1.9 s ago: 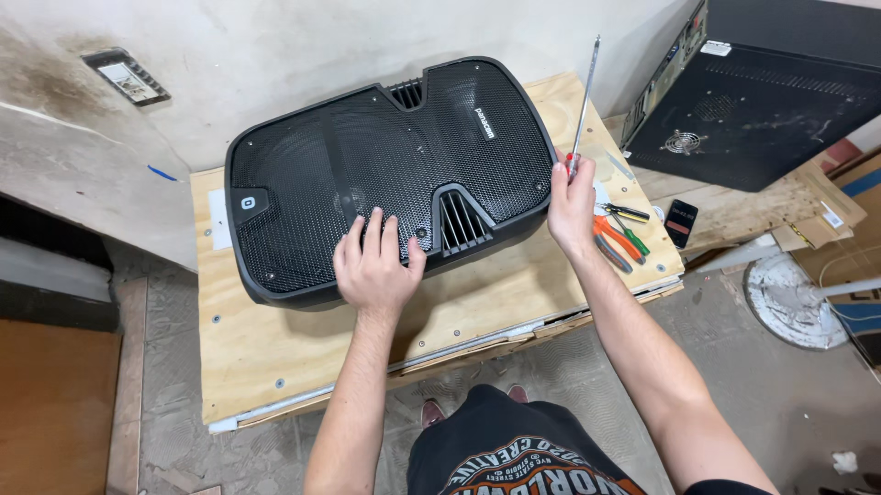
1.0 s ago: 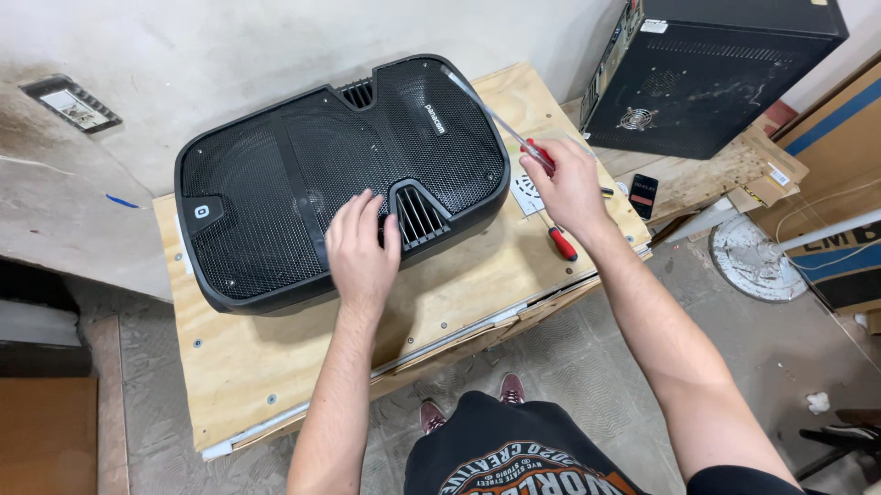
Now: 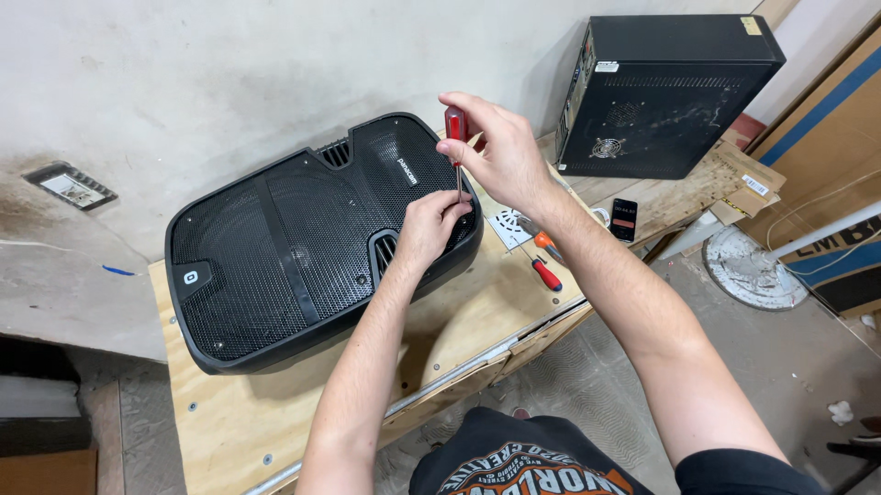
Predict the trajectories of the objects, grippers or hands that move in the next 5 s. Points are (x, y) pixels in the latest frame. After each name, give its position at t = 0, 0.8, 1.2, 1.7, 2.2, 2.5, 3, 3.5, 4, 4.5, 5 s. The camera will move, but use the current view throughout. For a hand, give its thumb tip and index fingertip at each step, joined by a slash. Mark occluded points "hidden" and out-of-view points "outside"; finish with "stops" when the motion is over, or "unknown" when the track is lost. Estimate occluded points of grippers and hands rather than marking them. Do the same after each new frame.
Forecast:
right hand: (439, 144)/(441, 102) (451, 109)/(435, 117) (447, 101)/(444, 107) (440, 124)/(450, 103) (449, 118)/(458, 108) (488, 101)/(448, 111) (462, 103)/(447, 104) (457, 108)/(452, 95) (433, 130)/(431, 109) (448, 121)/(443, 98) (435, 114)/(425, 99)

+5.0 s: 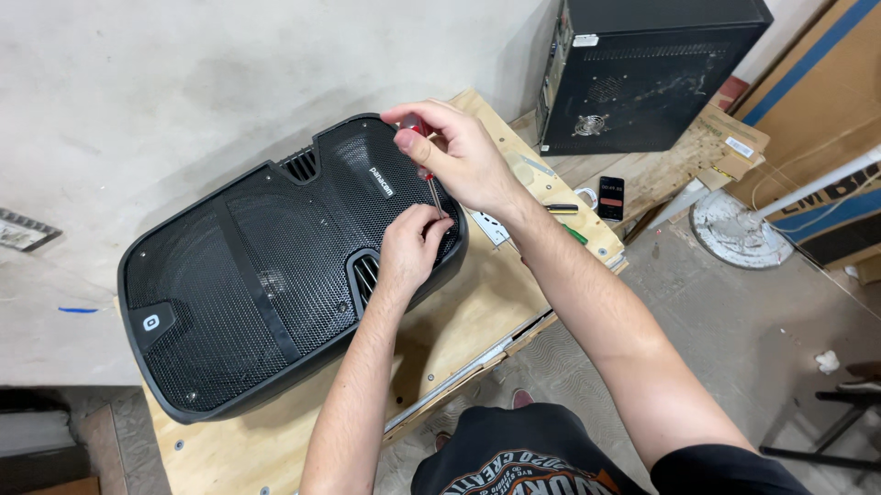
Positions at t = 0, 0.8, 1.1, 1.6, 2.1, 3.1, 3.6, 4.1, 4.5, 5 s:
long screwdriver with translucent red handle: (425, 168) (448, 157) (420, 161) (419, 164) (421, 162) (419, 155) (442, 154) (446, 136) (435, 148) (437, 161)
clear plastic compartment box: (513, 176) (501, 176) (495, 180) (500, 177) (500, 177) (505, 175) (506, 181) (511, 207) stops
left hand: (451, 218)/(444, 220) (415, 214)/(415, 219) (402, 223)/(403, 228) (400, 223)/(402, 231) (403, 220)/(404, 229) (399, 218)/(402, 224) (409, 219)/(414, 216) (442, 210)/(445, 204) (443, 211)/(449, 206) (442, 216)/(451, 213)
right hand: (397, 133)/(384, 114) (500, 197)/(503, 193) (488, 206)/(489, 203) (481, 204)/(481, 200) (489, 195)/(488, 193) (497, 179)/(503, 164) (443, 131)/(436, 97) (433, 122)/(438, 95) (419, 145)/(426, 115) (406, 149)/(428, 128)

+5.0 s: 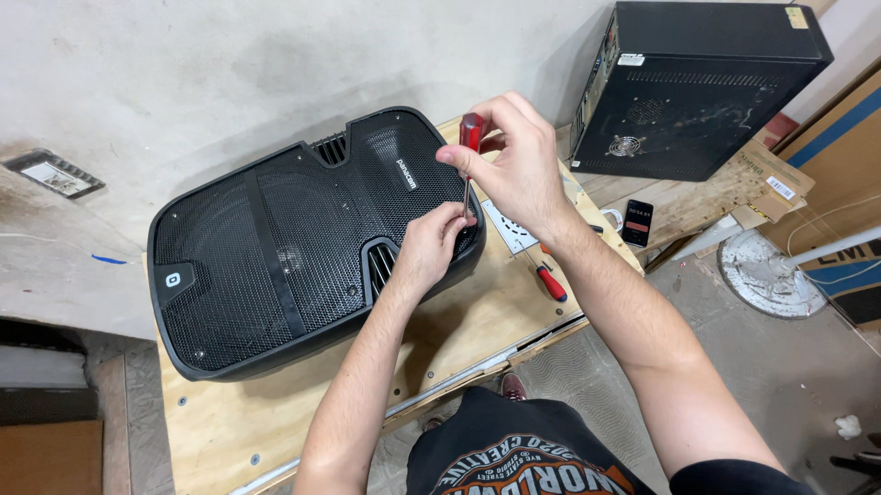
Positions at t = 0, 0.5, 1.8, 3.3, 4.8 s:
long screwdriver with translucent red handle: (468, 162) (463, 165) (465, 161) (452, 155) (465, 161)
right hand: (439, 146)/(465, 129) (465, 136)/(461, 99) (486, 117)/(449, 117) (472, 108)/(427, 142) (465, 96)/(443, 125)

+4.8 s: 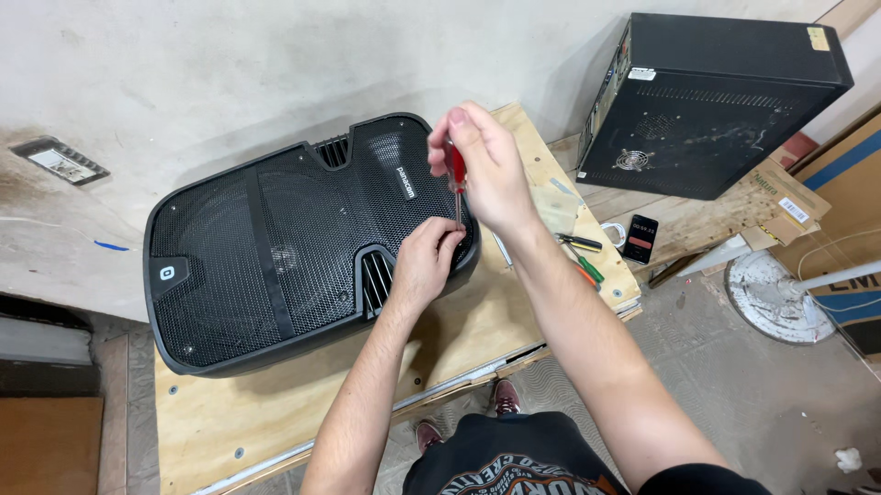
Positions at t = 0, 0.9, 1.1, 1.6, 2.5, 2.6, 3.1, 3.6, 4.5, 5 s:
long screwdriver with translucent red handle: (456, 176) (446, 168) (448, 167) (451, 183) (446, 177) (452, 182) (451, 176) (479, 167) (534, 230) (555, 205)
left hand: (461, 231)/(462, 232) (462, 235)/(462, 235) (457, 233)/(460, 231) (462, 238)/(460, 240) (460, 237)/(460, 234) (461, 238)/(458, 234) (468, 235)/(455, 232) (472, 240)/(454, 237) (510, 227)/(508, 224) (461, 232)/(450, 216)
right hand: (454, 114)/(431, 142) (453, 132)/(437, 150) (424, 119)/(423, 128) (444, 136)/(433, 139) (456, 153)/(428, 113) (470, 132)/(434, 127) (454, 158)/(444, 133) (507, 113)/(479, 83) (514, 240)/(512, 231) (550, 212)/(548, 208)

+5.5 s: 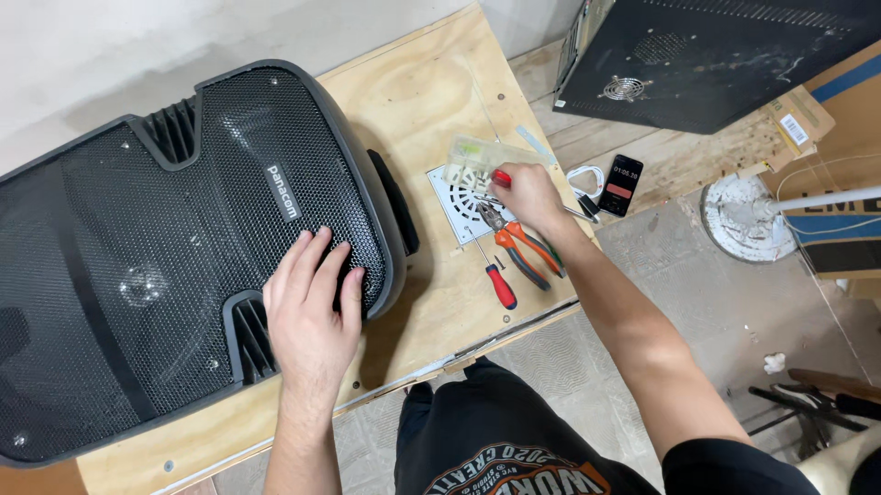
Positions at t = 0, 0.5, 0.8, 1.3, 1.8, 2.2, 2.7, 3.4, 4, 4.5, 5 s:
long screwdriver with translucent red handle: (504, 180) (474, 212) (373, 393) (110, 346) (109, 331) (104, 327) (93, 346) (82, 339) (108, 358) (90, 354) (68, 359)
left hand: (360, 266)/(348, 247) (344, 288)/(337, 267) (281, 315)/(286, 294) (160, 357)/(169, 337) (189, 347)/(196, 335) (192, 342)/(199, 333) (199, 342)/(201, 337) (194, 351)/(196, 344) (205, 356)/(206, 352) stops
right hand: (494, 188)/(495, 180) (447, 220)/(441, 206) (363, 485)/(317, 321) outside outside/(8, 362) outside/(21, 362) outside outside outside/(11, 433) outside outside

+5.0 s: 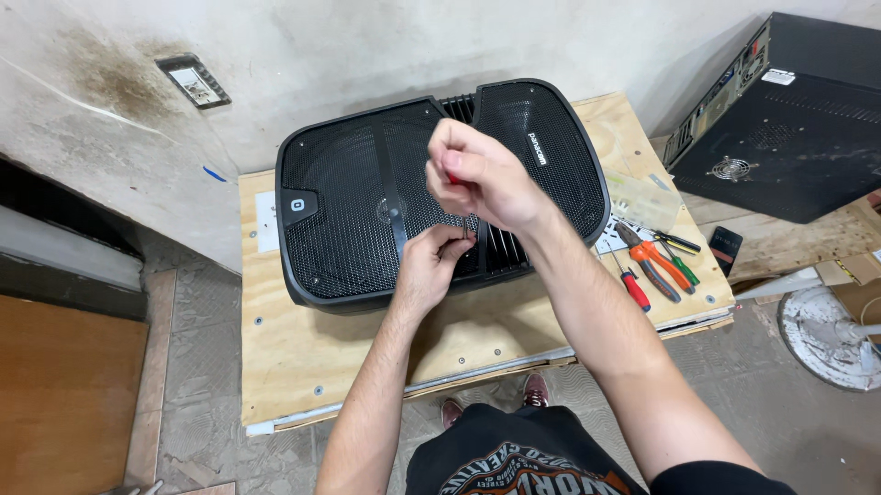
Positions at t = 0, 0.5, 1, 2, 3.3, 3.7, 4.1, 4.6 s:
long screwdriver with translucent red handle: (457, 183) (463, 190) (469, 190) (472, 200) (475, 205) (472, 199) (473, 212) (468, 198)
right hand: (442, 153)/(440, 170) (457, 131)/(437, 169) (483, 152)/(463, 165) (460, 154)/(474, 199) (465, 127)/(469, 164) (463, 133)/(464, 161) (470, 140)/(453, 167) (448, 160)/(448, 184)

